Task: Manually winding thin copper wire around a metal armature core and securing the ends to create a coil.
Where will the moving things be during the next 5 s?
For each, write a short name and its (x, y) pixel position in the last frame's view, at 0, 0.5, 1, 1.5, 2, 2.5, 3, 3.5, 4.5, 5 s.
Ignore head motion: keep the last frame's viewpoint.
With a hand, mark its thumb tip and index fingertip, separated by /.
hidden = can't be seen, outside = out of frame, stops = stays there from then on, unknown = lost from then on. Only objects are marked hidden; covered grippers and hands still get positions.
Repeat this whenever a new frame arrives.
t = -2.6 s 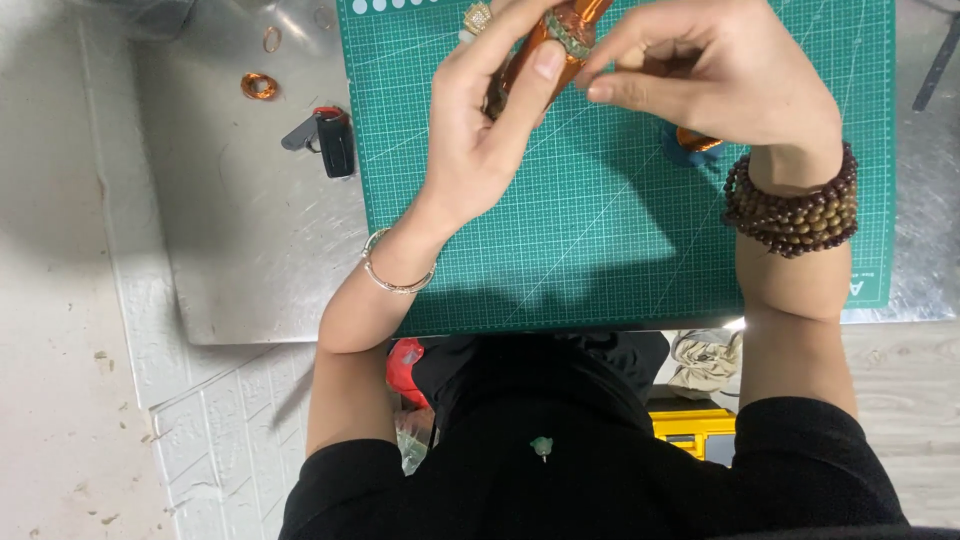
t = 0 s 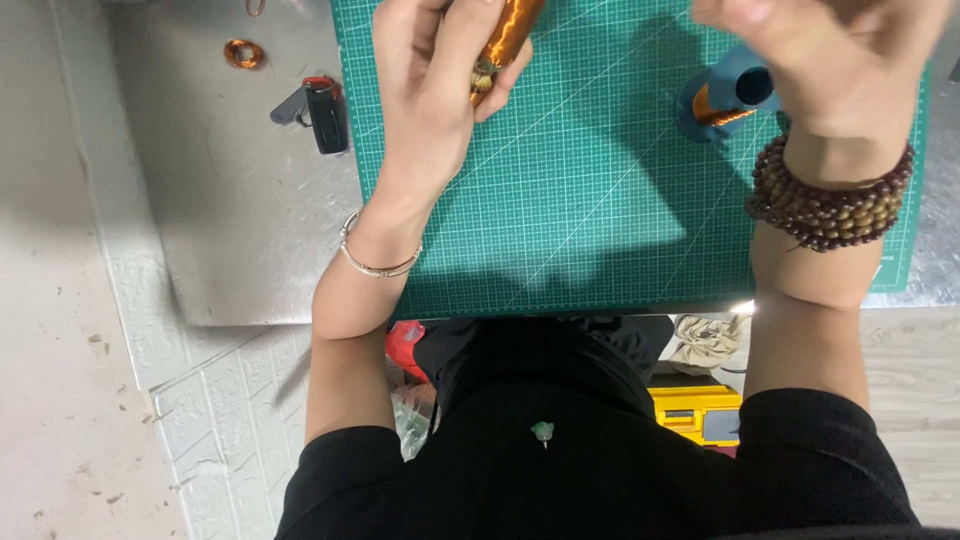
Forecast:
copper-wound armature core: (510, 30) (509, 22) (549, 32) (544, 42) (557, 16) (574, 38) (581, 46) (580, 41) (555, 32) (494, 11)
left hand: outside/(513, 22) outside/(502, 1) (542, 11)/outside (517, 1)/(544, 38) outside (550, 4)/outside (561, 18)/outside (559, 17)/outside (539, 6)/outside outside/(480, 17)

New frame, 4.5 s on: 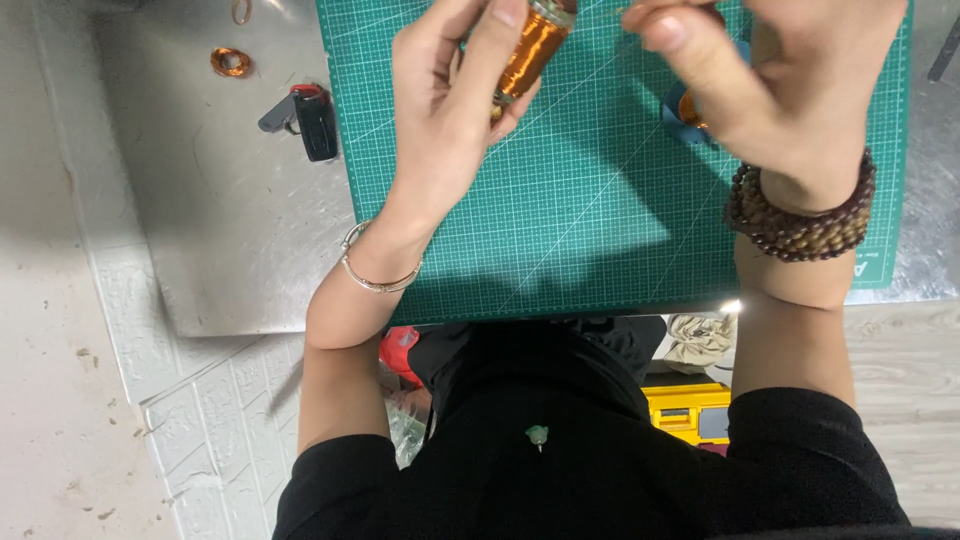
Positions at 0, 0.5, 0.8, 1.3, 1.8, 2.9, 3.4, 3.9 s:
copper-wound armature core: (534, 42) (473, 22) (468, 26) (522, 49) (527, 50) (559, 63) (557, 60) (552, 52)
left hand: (516, 17)/(545, 5) outside/(460, 27) outside/(445, 41) (493, 13)/(525, 35) (508, 17)/(538, 12) (548, 48)/(577, 11) (545, 44)/(573, 11) (542, 36)/outside
right hand: (634, 15)/(636, 24) (733, 12)/(719, 14) unknown

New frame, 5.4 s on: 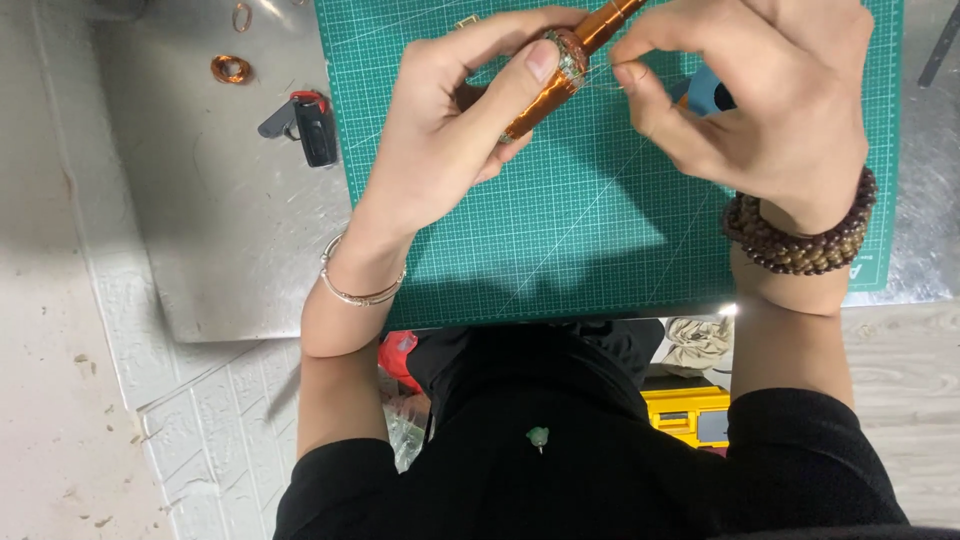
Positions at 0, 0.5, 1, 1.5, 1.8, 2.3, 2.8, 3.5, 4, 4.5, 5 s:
left hand: (545, 54)/(590, 28) (551, 59)/(590, 38) (543, 58)/(588, 31) (552, 62)/(593, 44) (555, 66)/(596, 49) (558, 67)/(596, 49) (555, 70)/(596, 53) stops
right hand: (629, 40)/(629, 56) (626, 40)/(623, 52) (595, 58)/(603, 53) (615, 52)/(617, 63) (603, 65)/(608, 66) (604, 69)/(610, 78) (612, 61)/(607, 69) (614, 65)/(614, 85) (612, 61)/(612, 88) (611, 66)/(607, 70) (606, 68)/(609, 84)

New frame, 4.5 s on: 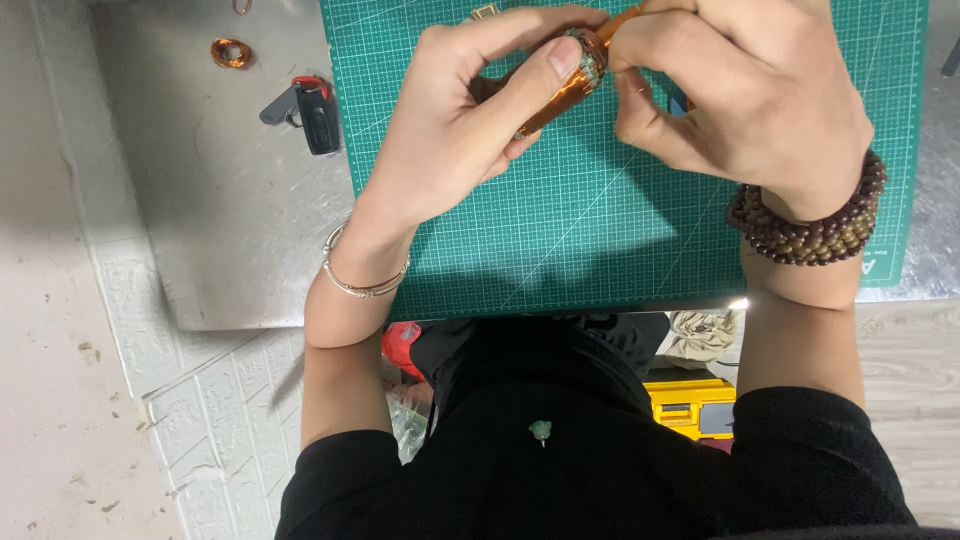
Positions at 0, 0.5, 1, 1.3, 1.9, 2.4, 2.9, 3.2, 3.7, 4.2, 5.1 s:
right hand: (626, 47)/(621, 51) (620, 49)/(623, 67) (618, 51)/(616, 63) (615, 53)/(628, 64) (618, 54)/(620, 65) (609, 49)/(621, 53) (621, 37)/(619, 48) (611, 43)/(616, 49) (612, 57)/(611, 45) (604, 47)/(607, 55) (628, 58)/(631, 45)

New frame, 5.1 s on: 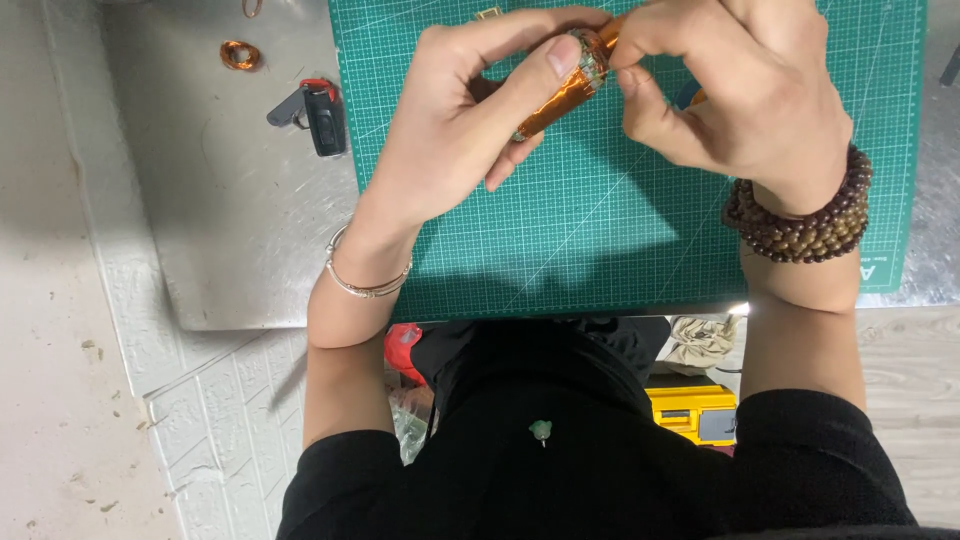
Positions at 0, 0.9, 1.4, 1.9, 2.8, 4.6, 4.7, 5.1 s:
copper-wound armature core: (571, 78) (571, 80) (573, 82) (575, 85) (572, 82) (523, 32) (515, 24) (546, 23)
left hand: (571, 52)/(613, 41) (567, 54)/(617, 39) (569, 58)/(617, 42) (571, 64)/(619, 48) (568, 58)/(615, 48) (516, 1)/(556, 24) outside/(533, 19) (536, 20)/outside
right hand: (629, 65)/(632, 52) (626, 56)/(630, 62) (631, 61)/(627, 56) (629, 62)/(622, 78) (642, 50)/(642, 64) unknown

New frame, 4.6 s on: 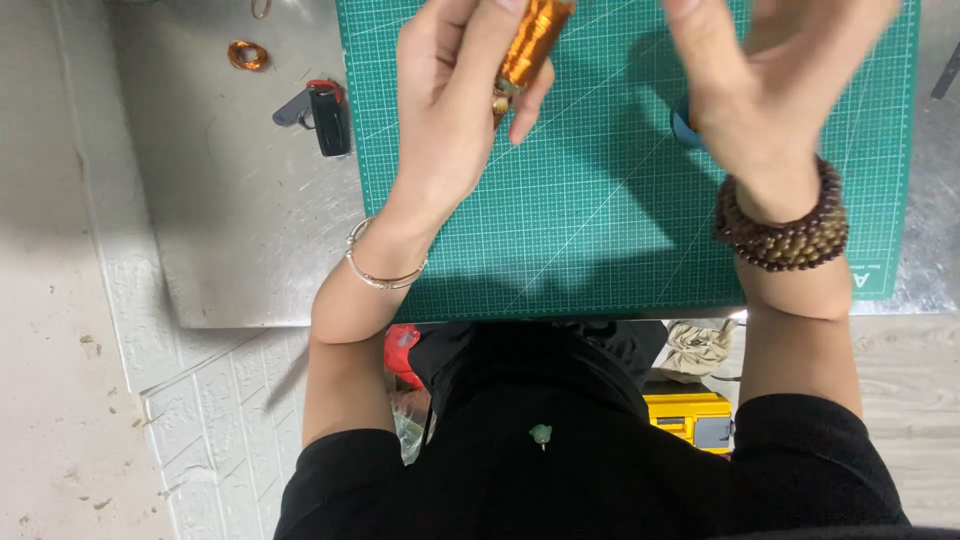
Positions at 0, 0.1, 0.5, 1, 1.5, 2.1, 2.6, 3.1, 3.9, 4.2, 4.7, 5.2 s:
copper-wound armature core: (533, 37) (525, 30) (554, 30) (554, 15) (573, 16) (554, 60) (546, 108) (552, 113) (555, 115) (553, 111) (568, 140) (573, 164)
left hand: (527, 7)/(563, 30) outside/(542, 25) (544, 27)/outside (521, 39)/outside (537, 9)/(515, 4) (513, 65)/(514, 59) (499, 108)/(494, 109) (503, 108)/(506, 119) (499, 107)/(515, 118) (510, 110)/(513, 117) (524, 151)/(521, 155) (512, 170)/(529, 179)

